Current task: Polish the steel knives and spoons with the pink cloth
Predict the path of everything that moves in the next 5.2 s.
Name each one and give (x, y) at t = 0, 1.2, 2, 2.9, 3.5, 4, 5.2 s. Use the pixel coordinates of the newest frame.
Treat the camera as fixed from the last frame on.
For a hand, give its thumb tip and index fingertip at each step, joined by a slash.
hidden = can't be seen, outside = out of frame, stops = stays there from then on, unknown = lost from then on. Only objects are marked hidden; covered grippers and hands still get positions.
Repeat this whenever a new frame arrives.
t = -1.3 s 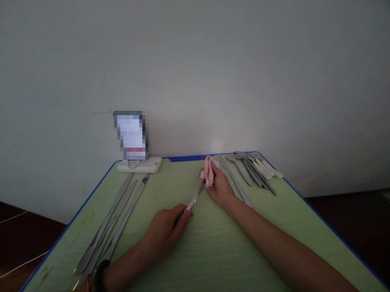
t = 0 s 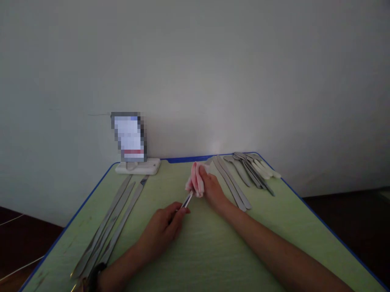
pink cloth: (196, 179) (209, 174) (211, 172) (213, 171) (211, 170) (213, 172) (210, 171)
left hand: (187, 208)/(189, 217) (189, 216)/(185, 228) (189, 217)/(184, 229) stops
right hand: (201, 165)/(194, 184) (215, 158)/(207, 163) (219, 157)/(210, 163) (217, 157)/(214, 170) (216, 157)/(211, 166) (216, 161)/(212, 164) (213, 160)/(209, 164)

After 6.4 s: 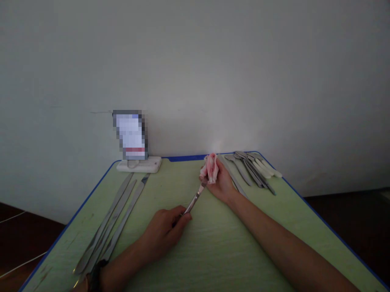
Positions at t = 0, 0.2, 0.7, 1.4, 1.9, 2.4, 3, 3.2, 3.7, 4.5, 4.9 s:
pink cloth: (210, 169) (210, 169) (210, 168) (210, 169) (209, 169) (196, 177) (199, 173) (195, 181) (197, 179) (196, 178) (189, 188)
steel table knife: (198, 193) (198, 193) (198, 194) (198, 194) (198, 194) (193, 189) (195, 191) (192, 189) (194, 190) (196, 183) (191, 183)
left hand: (190, 215)/(184, 229) (191, 214)/(184, 229) (191, 215)/(184, 229) (191, 215)/(184, 229) (191, 215)/(184, 229) (189, 209)/(186, 221) (190, 214)/(191, 216) (188, 211)/(190, 215) (189, 211)/(190, 217) (193, 220)/(194, 215) (191, 220)/(188, 220)
right hand: (214, 156)/(209, 165) (214, 156)/(211, 166) (214, 155)/(212, 168) (213, 156)/(212, 168) (214, 156)/(210, 167) (201, 164)/(197, 182) (205, 161)/(199, 179) (197, 168)/(195, 183) (201, 165)/(196, 182) (200, 164)/(196, 182) (187, 175)/(193, 189)

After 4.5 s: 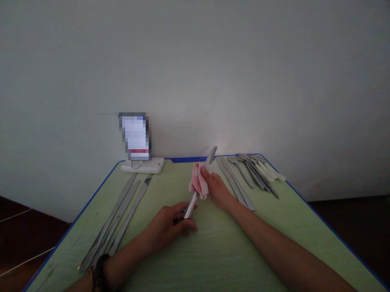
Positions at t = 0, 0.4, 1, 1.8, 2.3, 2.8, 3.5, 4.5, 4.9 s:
pink cloth: (199, 180) (192, 189) (195, 178) (194, 175) (188, 175) (188, 179) stops
steel table knife: (199, 185) (194, 184) (198, 176) (199, 174) (195, 172) (200, 170) (203, 170) (199, 170) (198, 171)
left hand: (196, 222)/(197, 217) (194, 221)/(191, 222) (189, 205)/(184, 216) (188, 202)/(187, 216) (184, 198)/(183, 210) (182, 197)/(180, 209) (179, 193)/(177, 199) (181, 195)/(179, 205) (182, 195)/(180, 206)
right hand: (203, 166)/(199, 184) (190, 177)/(196, 191) (197, 166)/(196, 183) (191, 170)/(192, 178) (185, 179)/(186, 181) (181, 182)/(186, 184) (178, 186)/(185, 185) (183, 179)/(186, 189) (183, 179)/(186, 189)

